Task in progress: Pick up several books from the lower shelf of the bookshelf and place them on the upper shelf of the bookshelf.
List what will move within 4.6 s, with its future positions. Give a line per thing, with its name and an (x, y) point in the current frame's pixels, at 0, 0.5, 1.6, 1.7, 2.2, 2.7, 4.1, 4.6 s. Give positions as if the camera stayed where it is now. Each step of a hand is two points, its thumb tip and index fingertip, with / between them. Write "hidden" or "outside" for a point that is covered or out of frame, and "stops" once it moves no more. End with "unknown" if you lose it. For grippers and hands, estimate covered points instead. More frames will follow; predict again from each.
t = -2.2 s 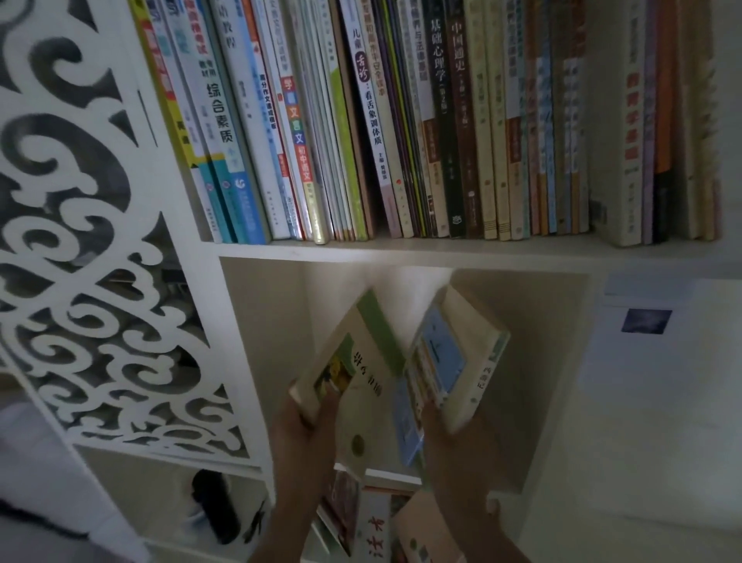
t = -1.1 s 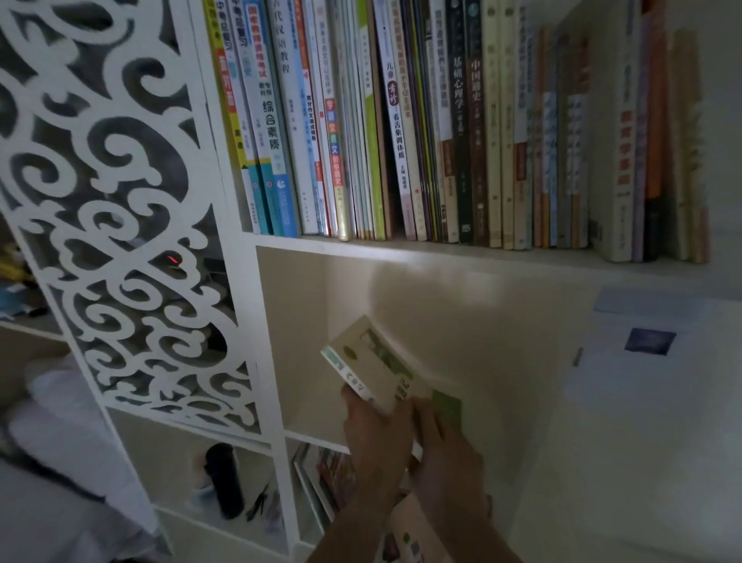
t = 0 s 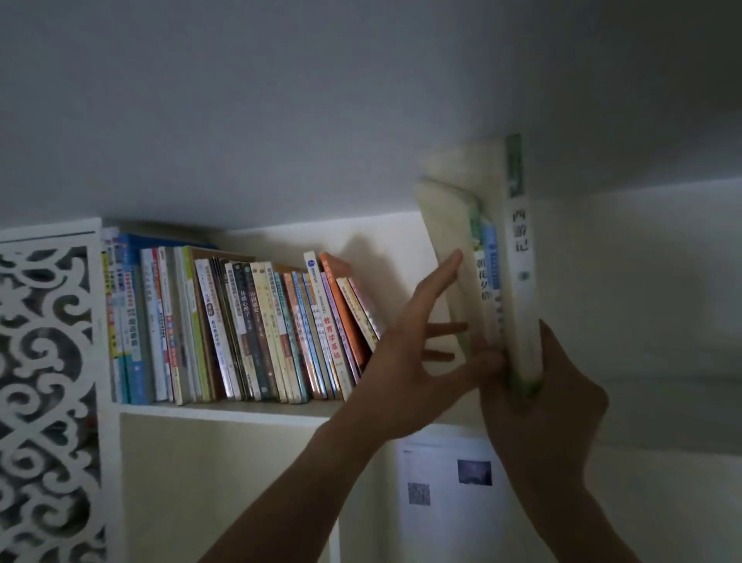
cream and green book (朝花夕拾): (470, 273) (368, 298) (352, 316) (352, 316) (352, 316) (352, 316) (324, 301) (301, 303)
thick cream and green book (西游记): (518, 261) (376, 300) (344, 312) (349, 305) (345, 301) (323, 306) (299, 294) (285, 298)
thin blue book: (495, 290) hidden (347, 323) (347, 323) (347, 323) (347, 323) (338, 309) hidden
white textbook with red spine title (教育学基础): (329, 325) (329, 325) (329, 325) (329, 325) (329, 325) (334, 317) (325, 307) (248, 320)
orange and black book: (345, 319) (345, 319) (345, 319) (345, 319) (345, 319) (345, 319) (320, 308) (297, 309)
left hand: (500, 363)/(460, 255) (395, 330)/(363, 289) (377, 364)/(361, 316) (382, 366)/(361, 316) (391, 342)/(376, 332) (364, 351)/(347, 330) (351, 343)/(332, 321) unknown
right hand: (478, 342)/(498, 318) (387, 349)/(403, 335) (396, 361)/(404, 352) (400, 358)/(408, 335) (393, 359)/(402, 338) (349, 377)/(396, 332) (341, 359)/(394, 316) (341, 364)/(396, 323)

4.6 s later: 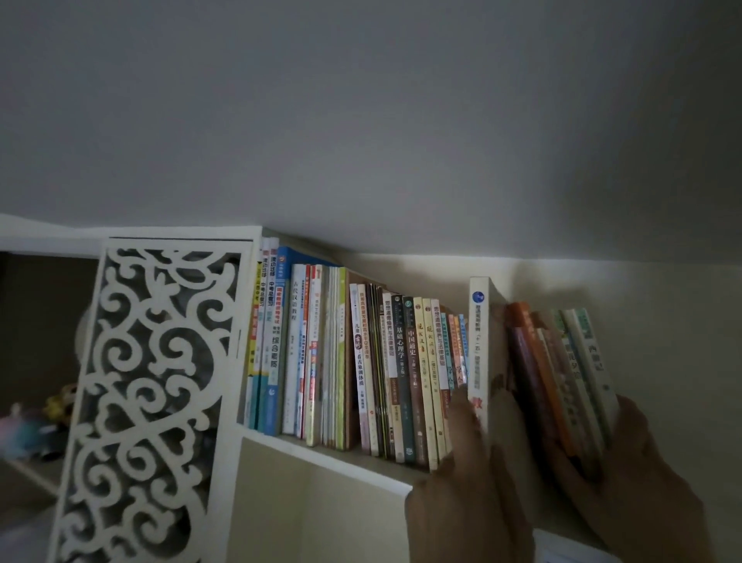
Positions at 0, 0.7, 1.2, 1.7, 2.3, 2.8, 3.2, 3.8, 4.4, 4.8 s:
cream and green book (朝花夕拾): (577, 383) (462, 387) (462, 387) (462, 387) (462, 387) (462, 387) (462, 387) (462, 387) (462, 387) (650, 382)
thick cream and green book (西游记): (599, 383) (468, 380) (468, 380) (468, 380) (468, 380) (468, 380) (468, 380) (468, 380) (651, 397) (646, 388)
white textbook with red spine title (教育学基础): (427, 370) (278, 376) (276, 395) (286, 403) (337, 351) (350, 339) (362, 362) stops
orange and black book: (547, 383) (433, 385) (433, 385) (433, 385) (433, 385) (433, 385) (433, 385) (433, 385) (650, 417) (665, 419)
right hand: (537, 452)/(610, 407) (336, 389)/(387, 323) (348, 365)/(380, 287) (370, 366)/(381, 307) (375, 370)/(382, 315) (375, 371)/(383, 318) (371, 371)/(386, 316) (488, 397)/(504, 351) (597, 430)/(616, 383) (587, 455)/(584, 401)

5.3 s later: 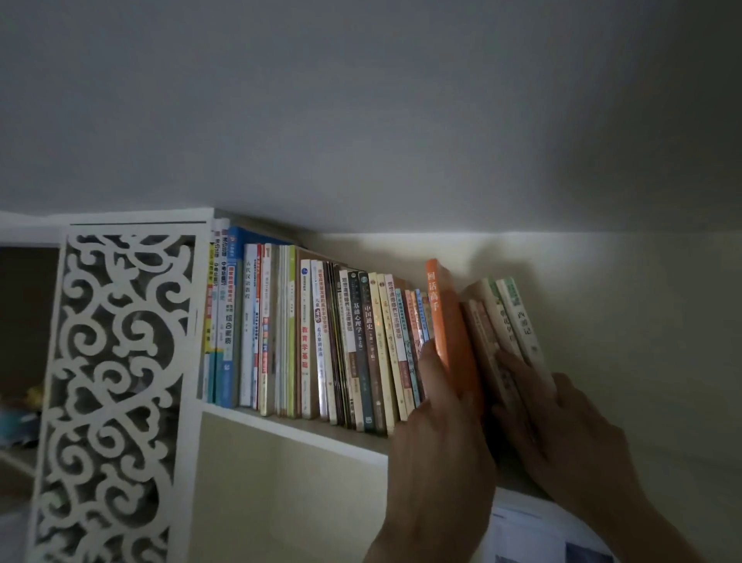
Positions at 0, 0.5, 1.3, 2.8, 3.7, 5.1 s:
cream and green book (朝花夕拾): (504, 331) (479, 314) (479, 314) (518, 307) (483, 319) (483, 319)
thick cream and green book (西游记): (527, 337) (492, 309) (492, 309) (532, 304) (458, 316) (458, 316)
orange and black book: (452, 348) (313, 369) (334, 388) (401, 310) (387, 294) (393, 318)
left hand: (482, 388)/(439, 333) (302, 401)/(278, 336) (316, 408)/(303, 338) (426, 355)/(392, 314) (397, 359)/(388, 310) (406, 362)/(393, 322)
right hand: (499, 407)/(507, 355) (393, 358)/(463, 292) (411, 348)/(467, 289) (439, 375)/(507, 295) (413, 374)/(515, 304) (432, 369)/(503, 318)

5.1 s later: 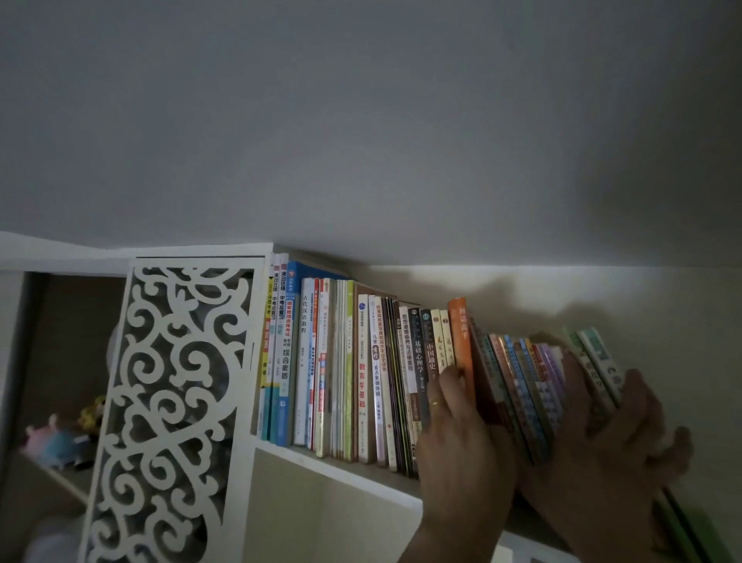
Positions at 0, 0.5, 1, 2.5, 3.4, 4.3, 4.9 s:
cream and green book (朝花夕拾): (594, 377) (594, 377) (594, 377) (610, 391) (591, 406) (628, 417) outside
thick cream and green book (西游记): (610, 371) (610, 371) (610, 371) (637, 401) outside outside outside
orange and black book: (464, 360) (399, 382) (321, 409) (390, 382) stops
right hand: (508, 418)/(590, 364) (474, 429)/(564, 366) (375, 363)/(420, 305) (628, 424)/(637, 409) (711, 437)/(693, 452) (664, 436)/(655, 433) outside/(715, 378)

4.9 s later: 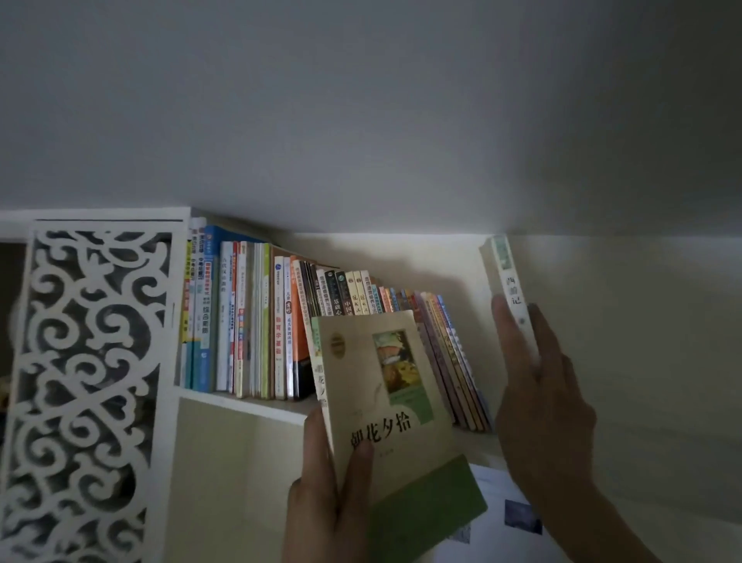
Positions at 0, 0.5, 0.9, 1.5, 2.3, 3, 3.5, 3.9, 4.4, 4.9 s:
cream and green book (朝花夕拾): (394, 430) (338, 405) (485, 302) (518, 338) (219, 304) (188, 322) (259, 263) (293, 313) (301, 327) (301, 327)
thick cream and green book (西游记): (517, 313) (410, 471) (597, 338) (595, 364) (266, 335) (215, 352) (277, 302) (301, 318) (311, 328) (311, 328)
thin blue book: (464, 360) (464, 360) (464, 360) (464, 360) (464, 360) (464, 360) (464, 360) (464, 360) (464, 360) (458, 340)
left hand: (370, 441)/(350, 396) (402, 441)/(377, 388) (520, 350)/(514, 320) (583, 399)/(538, 360) (269, 364)/(235, 333) (208, 376)/(184, 338) (281, 306)/(257, 289) (315, 347)/(301, 345) (326, 344)/(304, 303) (364, 352)/(359, 297)
right hand: (520, 385)/(501, 305) (422, 468)/(409, 410) (613, 358)/(617, 320) (620, 396)/(608, 378) (341, 332)/(375, 308) (312, 316)/(340, 253) (317, 316)/(342, 253) (318, 321)/(345, 255) (309, 309)/(365, 259) (434, 370)/(467, 389)

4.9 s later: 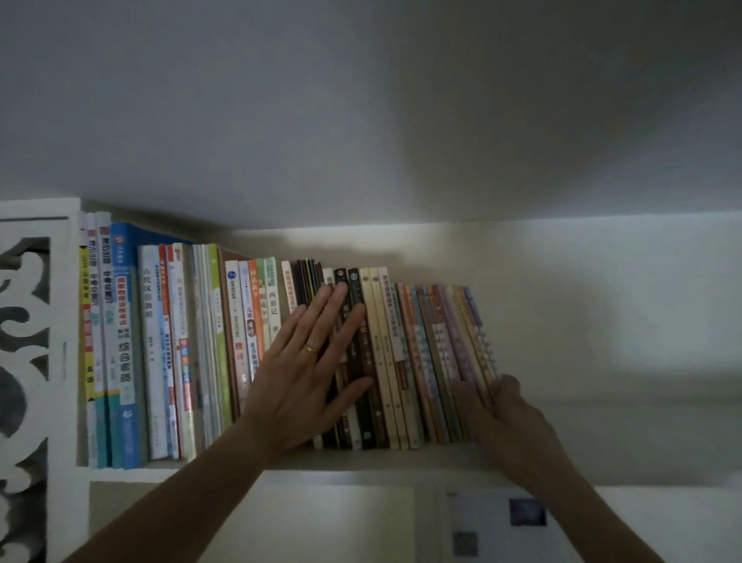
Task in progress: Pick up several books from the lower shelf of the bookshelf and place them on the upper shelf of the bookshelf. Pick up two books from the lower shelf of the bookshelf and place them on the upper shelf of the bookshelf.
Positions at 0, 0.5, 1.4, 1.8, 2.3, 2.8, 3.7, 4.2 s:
thin blue book: (483, 342) (475, 349) (533, 332) stops
white book with red deer: hidden (439, 338) (461, 307) (503, 351) (627, 357) (525, 342) (477, 357) (490, 394)
left hand: (366, 372)/(352, 304) (414, 411)/(438, 357) (476, 315)/(467, 296) (495, 360)/(479, 317) (594, 300)/(593, 255) (526, 321)/(502, 277) (479, 432)/(458, 379) outside
right hand: (454, 381)/(484, 395) (449, 363)/(459, 326) (460, 381)/(469, 353) (466, 383)/(454, 346) (637, 426)/(628, 357) (511, 407)/(505, 349) (467, 430)/(453, 383) outside

